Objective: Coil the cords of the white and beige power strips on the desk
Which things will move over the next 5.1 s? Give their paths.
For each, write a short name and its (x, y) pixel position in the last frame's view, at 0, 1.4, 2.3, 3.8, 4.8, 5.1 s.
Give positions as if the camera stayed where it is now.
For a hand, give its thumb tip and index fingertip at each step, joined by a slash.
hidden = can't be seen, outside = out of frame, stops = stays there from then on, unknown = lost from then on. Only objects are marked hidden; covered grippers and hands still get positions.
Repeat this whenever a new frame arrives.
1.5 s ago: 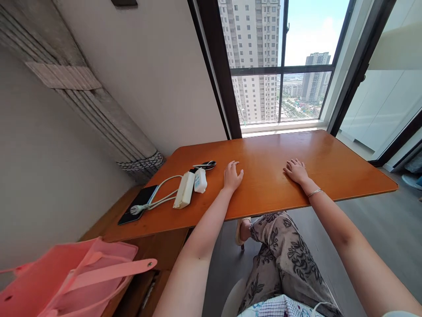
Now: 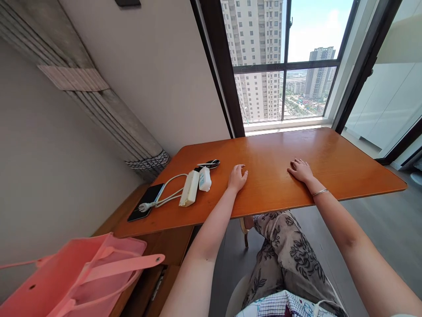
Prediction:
left hand: (246, 171)/(245, 166) (246, 172)/(246, 169) (246, 173)/(247, 171) (245, 173)/(247, 172) (246, 174)/(248, 171) (225, 167)/(224, 158)

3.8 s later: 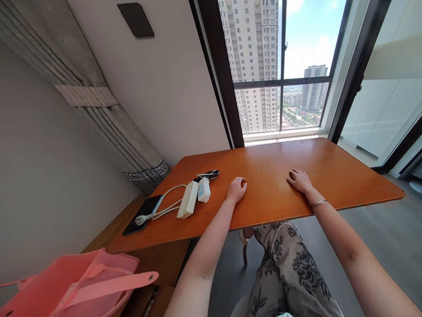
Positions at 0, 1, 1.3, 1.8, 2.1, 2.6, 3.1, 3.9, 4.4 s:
beige power strip with black cord: (188, 200) (188, 200) (188, 200) (185, 199) (185, 202) (206, 194) (233, 191) stops
white power strip with white cord: (204, 190) (204, 190) (204, 190) (207, 195) (209, 196) hidden hidden (254, 192) (250, 194)
left hand: (245, 183)/(247, 182) (246, 184)/(247, 181) (225, 177)/(224, 168) (208, 184)/(207, 178) (215, 177)/(214, 176) (245, 169)/(244, 171) (272, 173)/(269, 173) (259, 166)/(257, 166) (258, 167)/(254, 166)
right hand: (287, 179)/(289, 174) (287, 179)/(289, 173) (287, 179)/(288, 173) (286, 178)/(288, 173) (286, 178)/(288, 173) (287, 177)/(286, 173) (274, 188)/(271, 176) (277, 182)/(278, 176) (281, 174)/(281, 174)

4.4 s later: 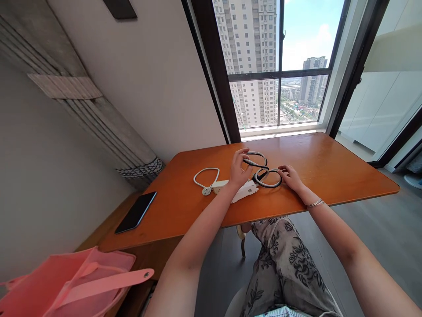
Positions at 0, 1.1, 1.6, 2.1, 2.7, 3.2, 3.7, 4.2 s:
beige power strip with black cord: (226, 186) (232, 188) (213, 184) stops
white power strip with white cord: (245, 190) (248, 189) (232, 179) stops
left hand: (253, 163)/(249, 162) (255, 191)/(249, 181) (240, 179)/(232, 172) stops
right hand: (277, 170)/(277, 169) (295, 155)/(296, 162) (342, 158)/(339, 163) (279, 179)/(283, 179) (268, 179)/(274, 176) (279, 176)/(283, 173) (302, 158)/(308, 157) (350, 144)/(347, 153)

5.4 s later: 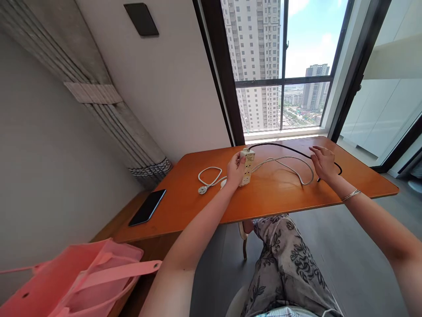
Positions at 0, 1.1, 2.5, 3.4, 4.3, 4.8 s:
beige power strip with black cord: (247, 167) (254, 185) (263, 194) (264, 210) (261, 202) (260, 196)
left hand: (245, 155)/(245, 153) (265, 160)/(264, 169) (268, 164)/(275, 170) (245, 147)/(246, 171) (245, 152)/(257, 161) (251, 154)/(256, 164)
right hand: (312, 154)/(308, 149) (290, 150)/(284, 154) (269, 174)/(271, 164) (287, 158)/(279, 158) (279, 177)/(271, 169) (276, 192)/(267, 177)

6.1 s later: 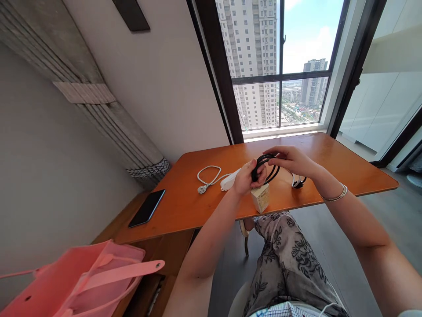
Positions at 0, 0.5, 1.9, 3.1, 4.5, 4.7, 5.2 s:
beige power strip with black cord: (260, 197) (261, 198) (254, 191) (262, 216) (272, 216) (277, 209) (279, 177)
left hand: (258, 153)/(257, 172) (261, 159)/(259, 173) (255, 166)/(265, 164) (265, 163)/(265, 178) (243, 149)/(253, 161) (247, 153)/(255, 166) (262, 164)/(268, 173)
right hand: (267, 162)/(261, 157) (267, 157)/(271, 165) (265, 199)/(256, 174) (269, 155)/(266, 158) (271, 206)/(262, 203) (277, 201)/(267, 196) (281, 173)/(276, 171)

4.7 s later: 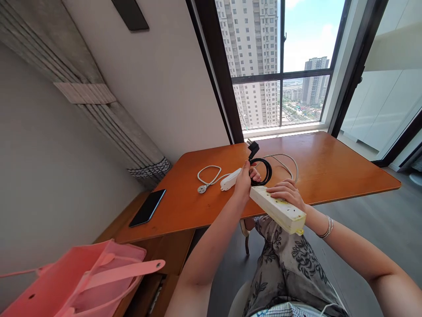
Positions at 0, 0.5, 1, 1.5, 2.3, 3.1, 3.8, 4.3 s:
beige power strip with black cord: (278, 210) (279, 177) (279, 181) (277, 182) (283, 174) (282, 175) (304, 156) (324, 152)
left hand: (247, 153)/(255, 166) (262, 163)/(268, 173) (268, 171)/(275, 175) (267, 174)/(275, 177) (264, 178)/(272, 174) (258, 176)/(265, 180) (257, 173)/(261, 176) (262, 181)/(262, 181)
right hand: (277, 202)/(267, 196) (281, 173)/(276, 171) (278, 177)/(276, 173) (277, 177)/(278, 172) (284, 169)/(285, 167) (285, 169)/(286, 167) (305, 151)/(307, 151) (323, 148)/(329, 148)

